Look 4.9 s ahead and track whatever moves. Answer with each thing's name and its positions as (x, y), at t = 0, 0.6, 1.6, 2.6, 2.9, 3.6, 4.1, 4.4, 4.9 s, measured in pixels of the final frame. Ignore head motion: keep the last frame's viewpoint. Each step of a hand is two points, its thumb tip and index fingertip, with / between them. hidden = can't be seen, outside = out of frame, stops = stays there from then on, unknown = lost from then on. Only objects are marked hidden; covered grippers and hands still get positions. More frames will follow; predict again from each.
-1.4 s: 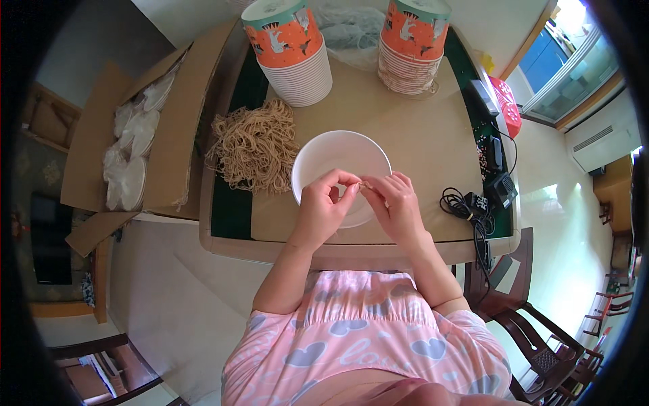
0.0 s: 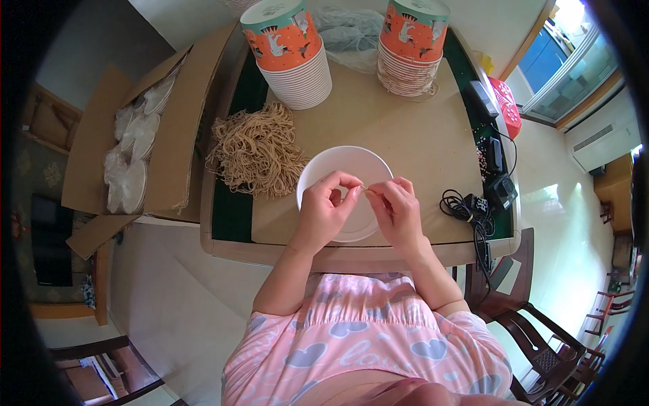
paper bucket with white inside and orange print: (346, 191) (347, 191) (347, 197) (341, 196) (346, 191) (346, 209) (365, 168) stops
piece of beige twine: (364, 189) (367, 189) (365, 187) (349, 187) (356, 190) (333, 171) (328, 173) (336, 174) (331, 186)
left hand: (358, 190)/(359, 187) (363, 191)/(361, 188) (358, 181)/(354, 184) (328, 177)/(331, 191) (340, 186)/(342, 198) (303, 168)/(312, 177) (315, 186)/(324, 190) (327, 188)/(337, 190) (322, 197)/(329, 201)
right hand: (371, 193)/(373, 191) (371, 193)/(375, 193) (372, 196)/(373, 194) (389, 201)/(394, 198) (390, 200)/(399, 189) (388, 193)/(391, 174) (380, 131)/(374, 120) (378, 194)/(373, 176) (391, 224)/(381, 219)

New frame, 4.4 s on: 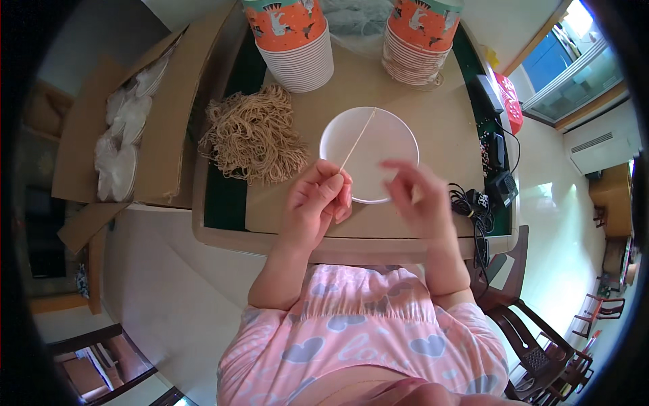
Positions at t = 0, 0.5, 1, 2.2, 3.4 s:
piece of beige twine: (344, 163) (335, 175) (345, 185) (348, 182) (379, 210)
left hand: (333, 178)/(343, 181) (325, 186)/(332, 190) (338, 194)/(343, 198) (342, 196)/(348, 200) (371, 191)/(373, 184)
right hand: (384, 185)/(380, 166) (395, 217)/(385, 211) (404, 222)/(401, 209) (403, 213)/(403, 206) (400, 227)/(401, 225)

